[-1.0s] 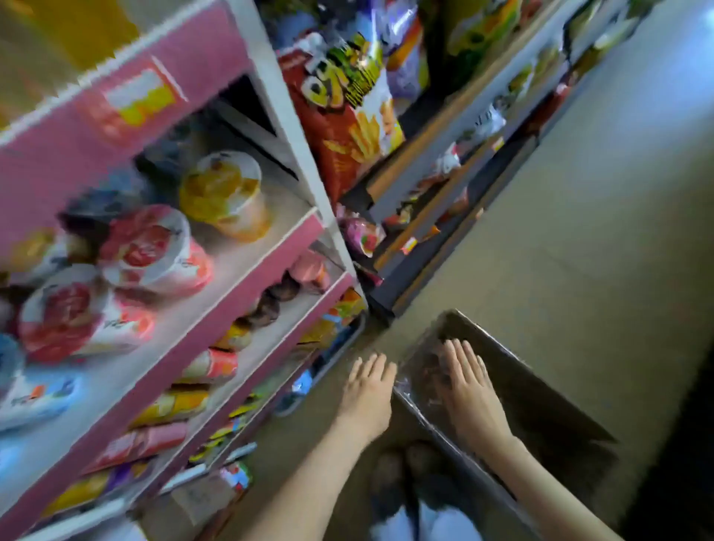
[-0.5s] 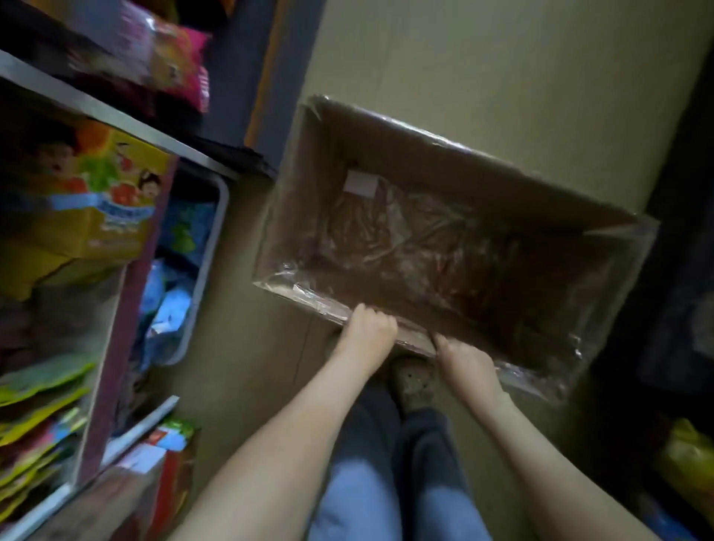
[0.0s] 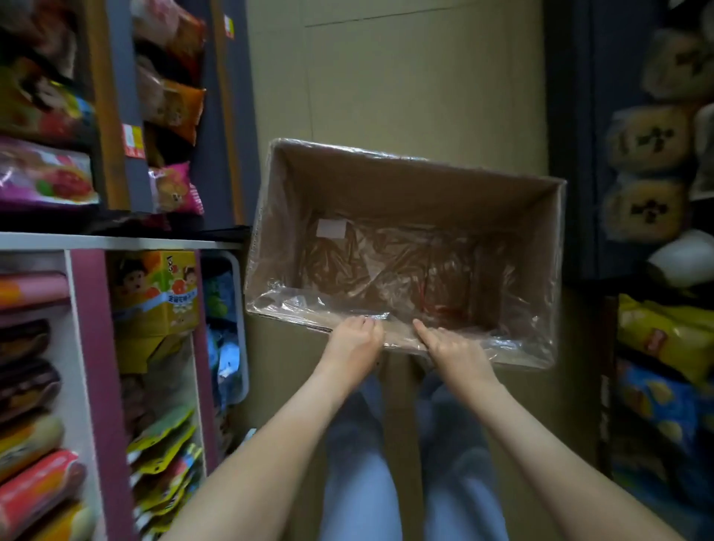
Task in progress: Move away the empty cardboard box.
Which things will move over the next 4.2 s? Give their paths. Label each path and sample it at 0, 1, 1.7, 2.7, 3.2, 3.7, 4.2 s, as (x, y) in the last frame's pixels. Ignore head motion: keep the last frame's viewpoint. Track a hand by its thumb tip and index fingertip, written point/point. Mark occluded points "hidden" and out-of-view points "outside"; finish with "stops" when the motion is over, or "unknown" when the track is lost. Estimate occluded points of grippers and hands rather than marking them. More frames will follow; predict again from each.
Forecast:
empty brown cardboard box: (404, 254) outside outside outside outside outside outside
left hand: (365, 341)/(368, 344) outside outside outside outside outside outside
right hand: (434, 351)/(421, 331) outside outside outside outside outside outside

